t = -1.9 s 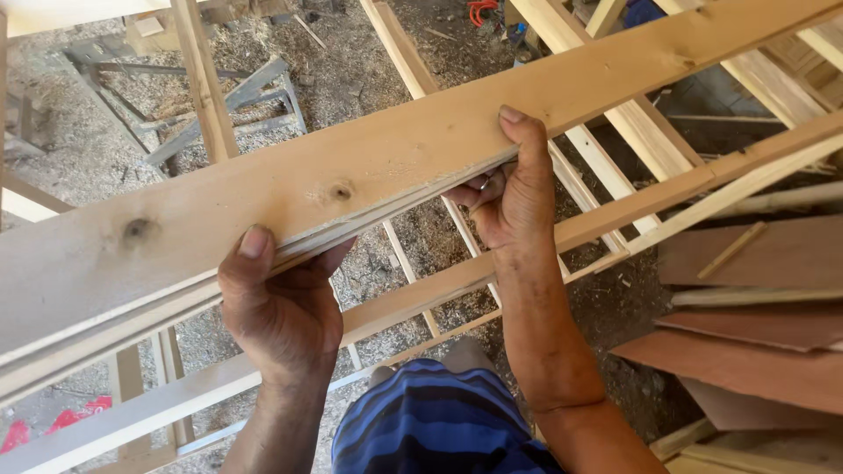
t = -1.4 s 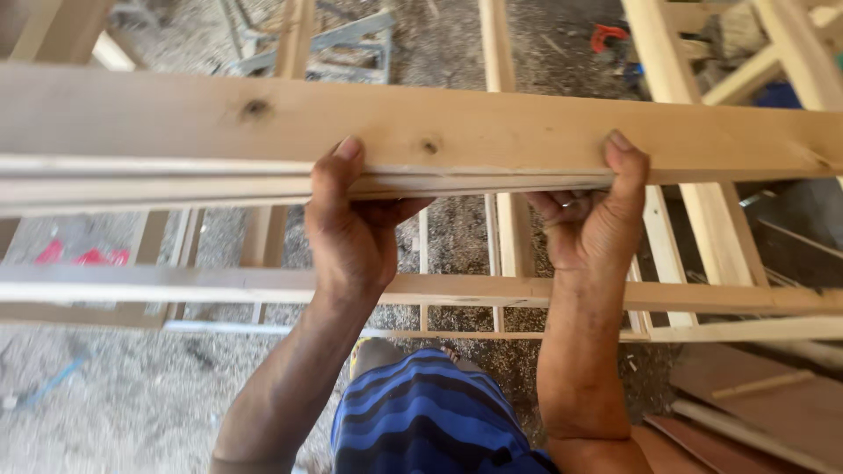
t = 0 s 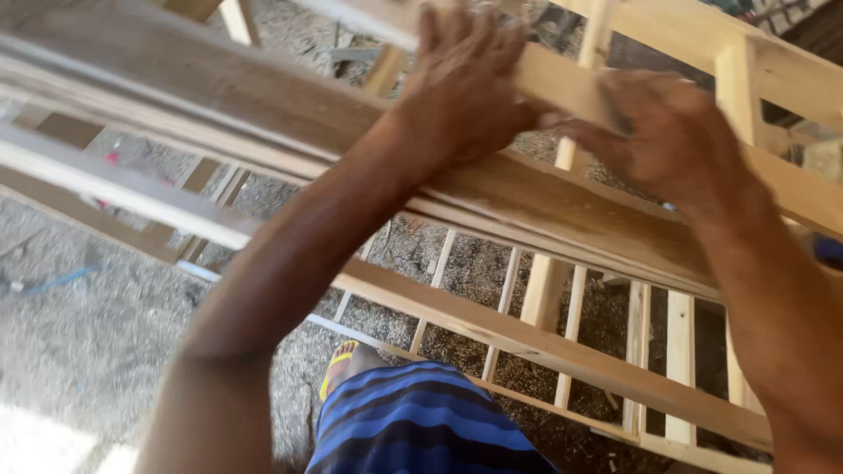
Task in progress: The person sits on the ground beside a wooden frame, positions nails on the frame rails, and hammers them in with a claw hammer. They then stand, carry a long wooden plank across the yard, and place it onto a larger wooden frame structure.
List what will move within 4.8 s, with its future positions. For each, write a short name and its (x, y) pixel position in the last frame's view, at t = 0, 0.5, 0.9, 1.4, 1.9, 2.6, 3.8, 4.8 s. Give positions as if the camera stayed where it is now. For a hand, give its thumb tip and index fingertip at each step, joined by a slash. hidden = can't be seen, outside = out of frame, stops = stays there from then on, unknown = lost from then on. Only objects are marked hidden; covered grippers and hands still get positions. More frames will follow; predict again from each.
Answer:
pale knotty wooden plank: (553, 82) (642, 22) (608, 67) (599, 79) (633, 12) outside stops
brown wooden plank with dark knot: (461, 178) (461, 178) (461, 178) (461, 178) (461, 178) (461, 178) (614, 117) (658, 73)
left hand: (571, 104)/(530, 8) (558, 136)/(558, 53) (601, 158)/(603, 88) (623, 163)/(620, 123) (480, 90)/(476, 54) (469, 75)/(474, 11) (534, 136)/(554, 74) (658, 97)/(651, 51)
right hand: (562, 136)/(602, 85) (594, 143)/(621, 77) (660, 174)/(678, 109) (681, 173)/(705, 122) (620, 139)/(654, 93) (626, 147)/(658, 105) (645, 182)/(660, 83) (725, 153)/(737, 86)

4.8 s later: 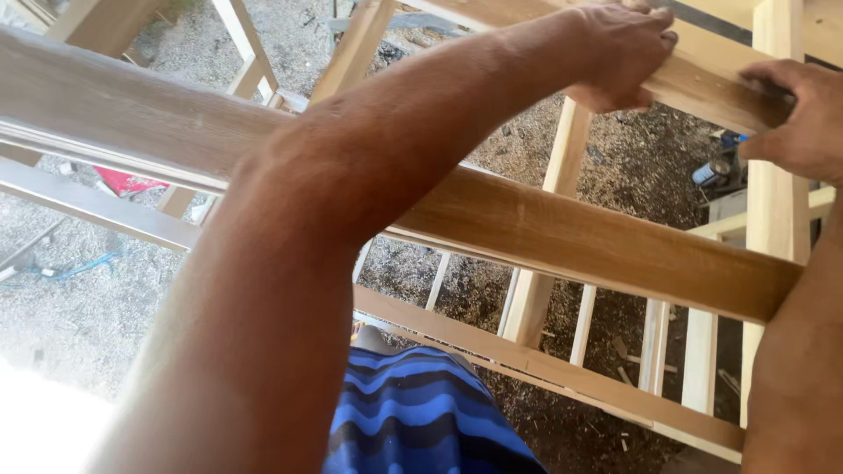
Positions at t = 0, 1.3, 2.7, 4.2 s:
brown wooden plank with dark knot: (659, 72) (596, 66) (616, 18) (616, 18)
brown wooden plank: (501, 217) (501, 217) (579, 180) (549, 116)
left hand: (655, 105)/(650, 50) (531, 66)/(538, 41) (518, 224)/(515, 171) (456, 127)/(462, 94)
right hand: (736, 155)/(754, 79) (661, 131)/(693, 102) (670, 272)/(662, 180) (650, 188)/(673, 124)

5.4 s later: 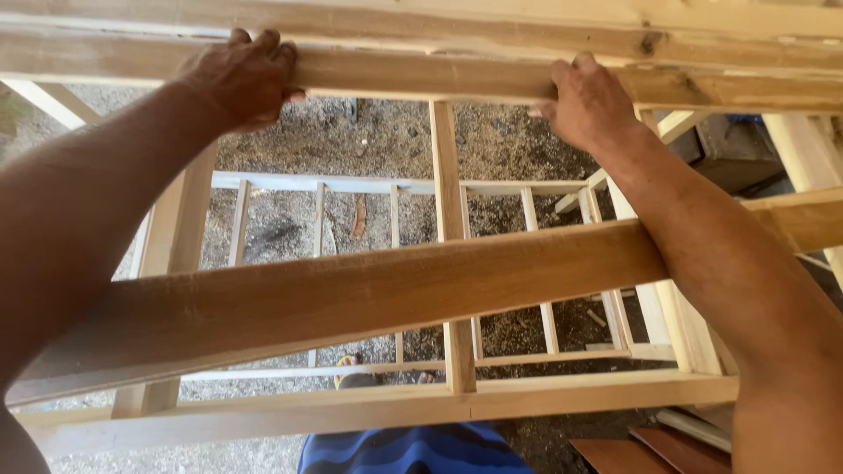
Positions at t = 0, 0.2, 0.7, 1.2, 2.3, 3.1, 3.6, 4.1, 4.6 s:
brown wooden plank: (441, 75) (443, 65) (430, 20) (442, 26) stops
brown wooden plank: (435, 283) (435, 283) (435, 283) (435, 283) (447, 92) (451, 91) (423, 42) (456, 61) (456, 61)
brown wooden plank: hidden hidden hidden hidden (421, 249) (421, 249) (421, 249) (421, 249) (455, 217)
left hand: (292, 100)/(285, 56) (295, 91)/(290, 46) (292, 38)/(291, 4) (388, 132)/(352, 121) (475, 138)/(468, 104) (434, 117)/(436, 89) (337, 59)/(323, 47) (386, 138)/(354, 113) (403, 270)/(392, 216)
right hand: (532, 112)/(563, 88) (536, 101)/(555, 74) (540, 72)/(544, 52) (507, 129)/(532, 74) (612, 144)/(597, 75) (560, 129)/(553, 71) (478, 80)/(506, 63) (467, 129)/(486, 85) (570, 255)/(544, 170)

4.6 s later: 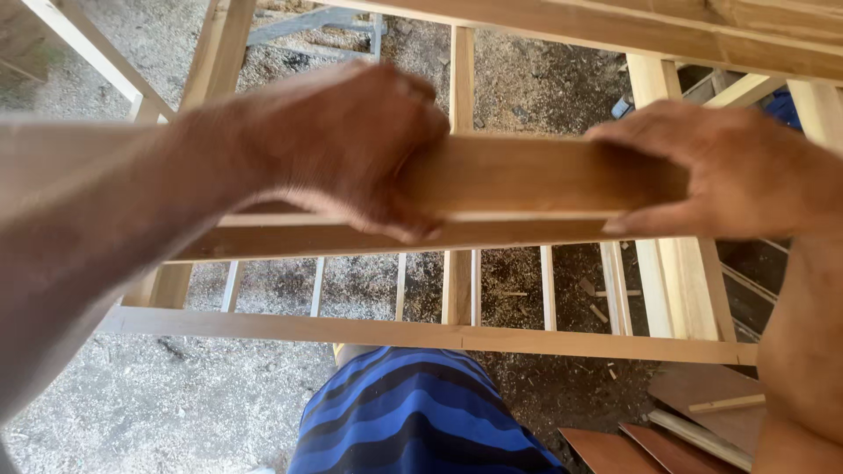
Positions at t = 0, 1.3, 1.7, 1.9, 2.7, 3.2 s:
brown wooden plank: (487, 174) (478, 44) (477, 43) (481, 45) (472, 42) (480, 47)
left hand: (422, 229)/(415, 167) (395, 82)/(402, 25) (348, 42)/outside (339, 41)/outside (363, 77)/(349, 4) (374, 65)/(333, 39)
right hand: (611, 235)/(589, 137) (550, 102)/(557, 47) (536, 91)/(545, 53) (552, 89)/(559, 48) (575, 104)/(590, 55) (675, 103)/(698, 73)

